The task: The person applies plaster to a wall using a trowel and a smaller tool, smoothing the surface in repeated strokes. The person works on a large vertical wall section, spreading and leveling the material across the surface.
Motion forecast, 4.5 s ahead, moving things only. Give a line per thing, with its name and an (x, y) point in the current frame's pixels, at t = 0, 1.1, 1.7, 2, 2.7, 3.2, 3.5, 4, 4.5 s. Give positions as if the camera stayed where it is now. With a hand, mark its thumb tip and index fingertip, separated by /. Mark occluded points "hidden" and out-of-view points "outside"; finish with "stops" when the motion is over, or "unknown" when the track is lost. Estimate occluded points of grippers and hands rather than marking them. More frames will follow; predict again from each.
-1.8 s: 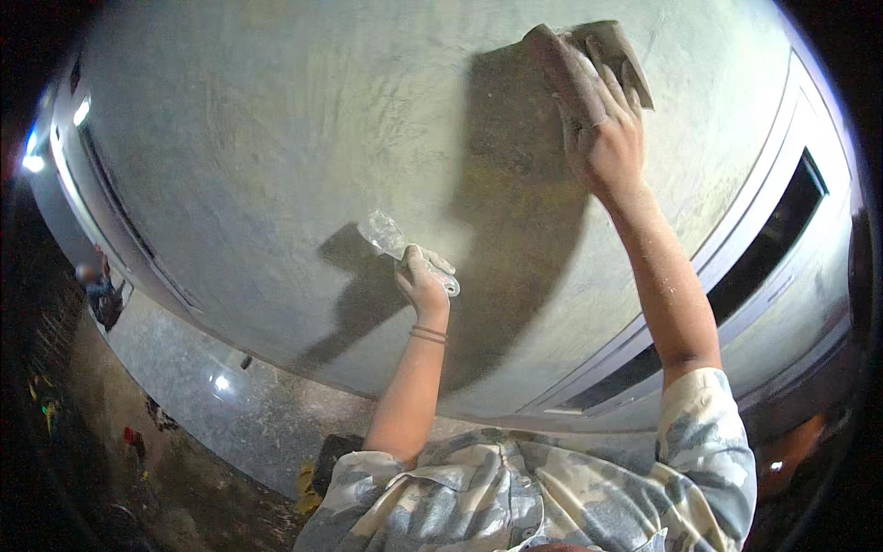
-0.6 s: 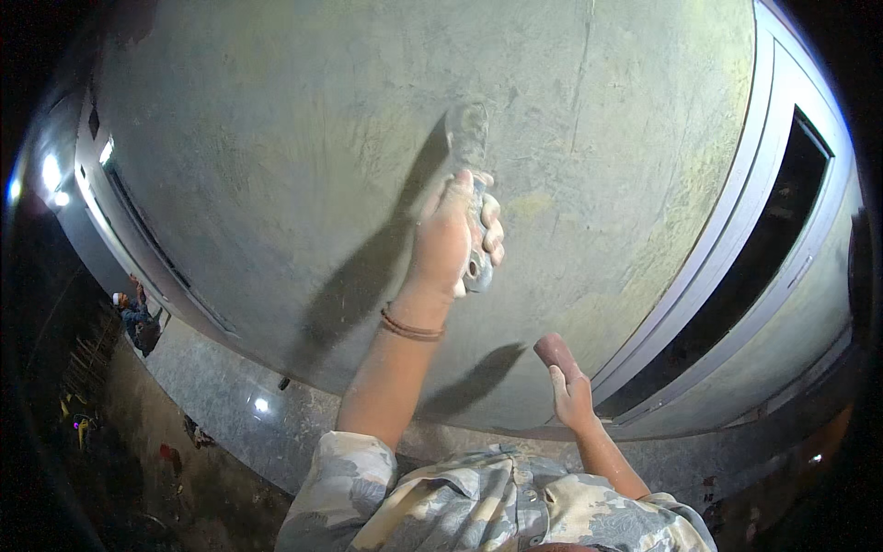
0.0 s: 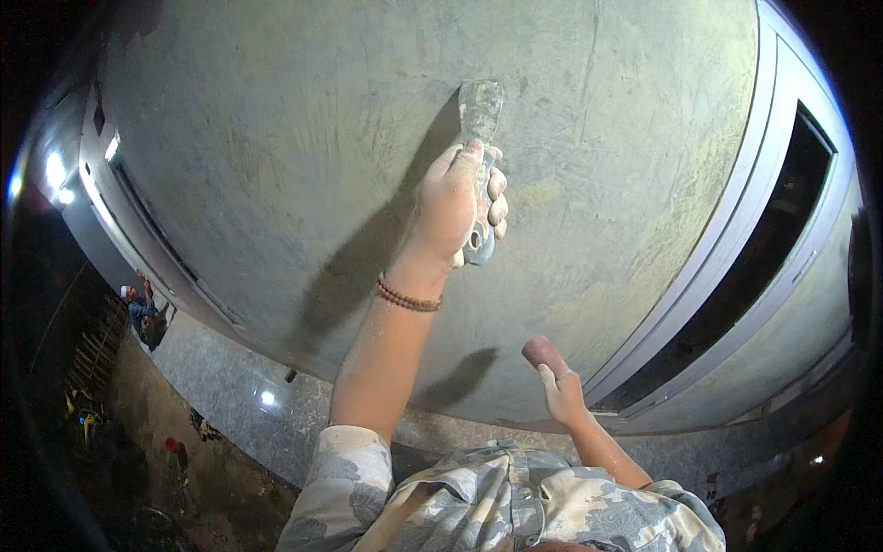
metal putty knife: (479, 163) (538, 161) (524, 290) (512, 164) (386, 187) (363, 166) (357, 168) (319, 161) (321, 168)
folded reddish sandpaper sheet: (545, 357) (559, 366) (594, 374) (610, 373) (680, 225) (650, 194) (644, 194) (642, 220) (478, 74)
left hand: (477, 146)/(498, 162) (538, 166)/(547, 185) (534, 299)/(529, 303) (531, 188)/(522, 191) (379, 160)/(403, 175) (360, 135)/(380, 153) (353, 153)/(373, 173) (323, 154)/(339, 168) (319, 153)/(338, 168)
right hand: (545, 367)/(543, 341) (557, 375)/(556, 351) (589, 384)/(597, 359) (601, 385)/(609, 360) (653, 236)/(668, 194) (627, 204)/(635, 155) (628, 212)/(630, 160) (629, 233)/(633, 184) (469, 119)/(426, 67)

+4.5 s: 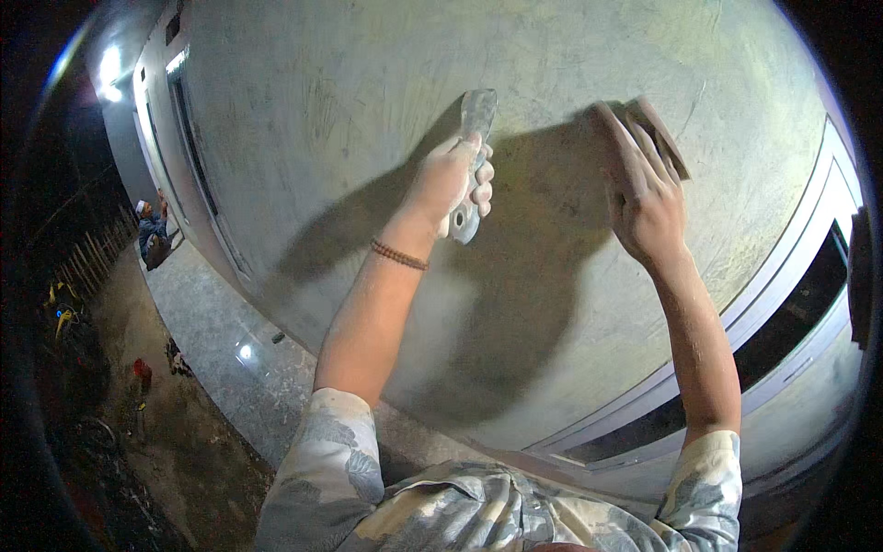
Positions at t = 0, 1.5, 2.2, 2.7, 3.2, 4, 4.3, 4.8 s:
metal putty knife: (472, 157) (472, 169) (472, 161) (506, 97) (666, 110) (660, 134) (588, 199) (486, 285)
folded reddish sandpaper sheet: (642, 144) (584, 130) (582, 128) (624, 114) (778, 158) (763, 263) (602, 384) (592, 437)
left hand: (478, 143)/(487, 164) (477, 144)/(486, 166) (475, 136)/(486, 156) (526, 102)/(515, 106) (650, 138)/(661, 99) (674, 139)/(673, 100) (674, 146)/(693, 109) (508, 308)/(498, 295)
right hand: (617, 172)/(609, 121) (572, 175)/(554, 130) (573, 174)/(554, 129) (618, 164)/(601, 113) (748, 193)/(753, 146) (732, 286)/(739, 257) (600, 402)/(591, 382) (588, 446)/(589, 434)

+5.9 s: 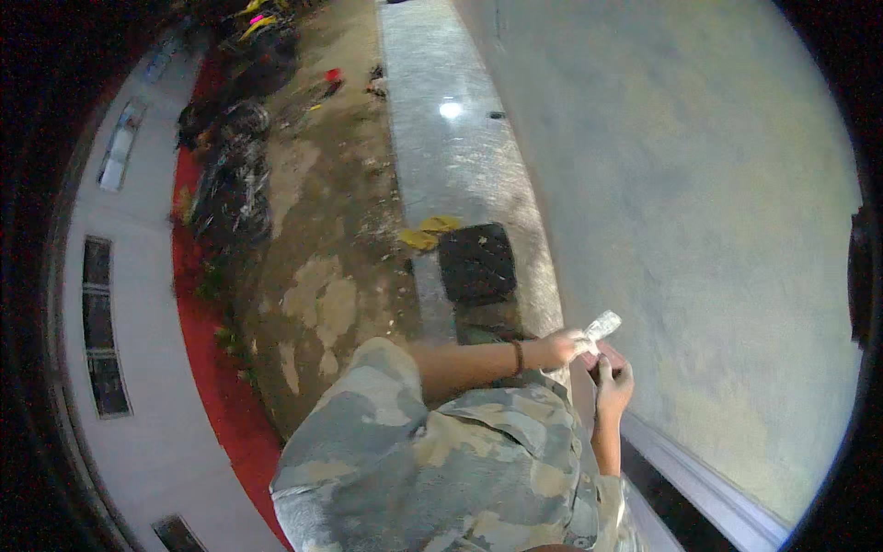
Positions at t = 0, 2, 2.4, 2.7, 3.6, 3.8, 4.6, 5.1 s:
metal putty knife: (585, 339) (686, 44) outside hidden hidden hidden hidden hidden
folded reddish sandpaper sheet: (602, 359) (611, 84) outside outside hidden hidden hidden hidden
left hand: (586, 347)/(593, 347) (599, 126)/(603, 101) outside outside unknown
right hand: (601, 356)/(608, 354) (646, 63)/(662, 68) outside outside unknown

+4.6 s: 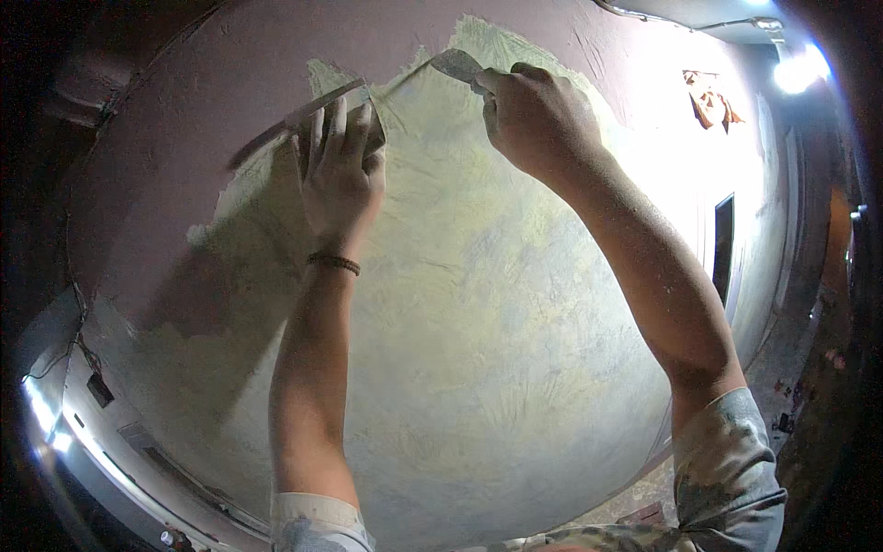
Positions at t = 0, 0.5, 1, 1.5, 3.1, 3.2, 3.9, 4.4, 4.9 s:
metal putty knife: (483, 83) (494, 97) (488, 62) (501, 78) (479, 31) (484, 34) (496, 36) (480, 23) (489, 45)
right hand: (500, 112)/(492, 94) (500, 103)/(496, 89) (500, 83)/(498, 69) (507, 78)/(501, 69) (498, 35)/(500, 40) (497, 38)/(499, 40) (507, 34)/(508, 36) (497, 31)/(499, 32) (493, 38)/(491, 32)

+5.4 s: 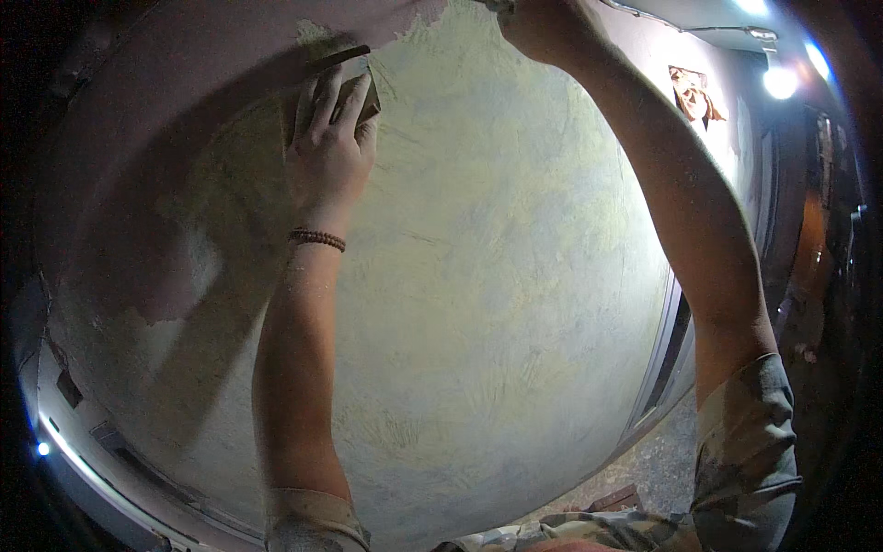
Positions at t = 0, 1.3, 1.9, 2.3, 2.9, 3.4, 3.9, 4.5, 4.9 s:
metal putty knife: (499, 6) (492, 42) (484, 28) (501, 53) (496, 51) (486, 50) (485, 47) (491, 50) (489, 69)
folded reddish sandpaper sheet: (331, 91) (332, 108) (330, 109) (343, 119) (351, 136) (335, 104) (336, 110) (344, 116) (342, 120)
left hand: (367, 112)/(366, 74) (376, 126)/(371, 87) (370, 133)/(365, 96) (382, 142)/(378, 104) (384, 165)/(381, 129) (374, 126)/(369, 90) (373, 128)/(372, 93) (379, 141)/(380, 101) (380, 143)/(376, 108)
right hand: (515, 17)/(512, 21) (513, 38)/(511, 39) (504, 33)/(501, 39) (502, 55)/(497, 46) (513, 60)/(500, 50) (494, 50)/(492, 43) (489, 50)/(487, 40) (502, 61)/(505, 58) (499, 85)/(499, 75)

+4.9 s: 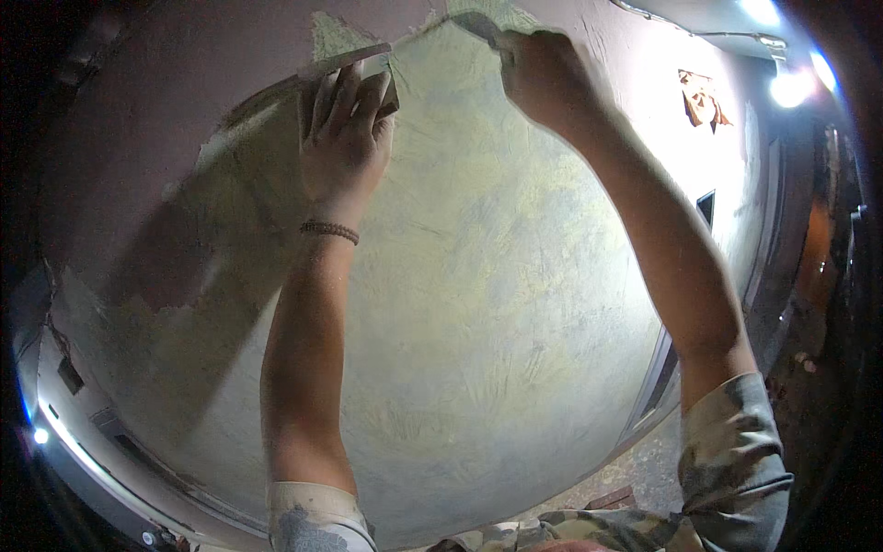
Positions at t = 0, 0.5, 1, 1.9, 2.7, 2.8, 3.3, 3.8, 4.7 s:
metal putty knife: (499, 41) (503, 39) (485, 5) (506, 45) (490, 37) (489, 39) (485, 29) (481, 19) (473, 43)
right hand: (509, 57)/(509, 48) (509, 38)/(507, 26) (510, 17)/(508, 21) (512, 56)/(507, 43) (498, 39)/(498, 32) (498, 38)/(489, 28) (506, 4)/outside (494, 15)/(491, 18) (505, 47)/(477, 33)

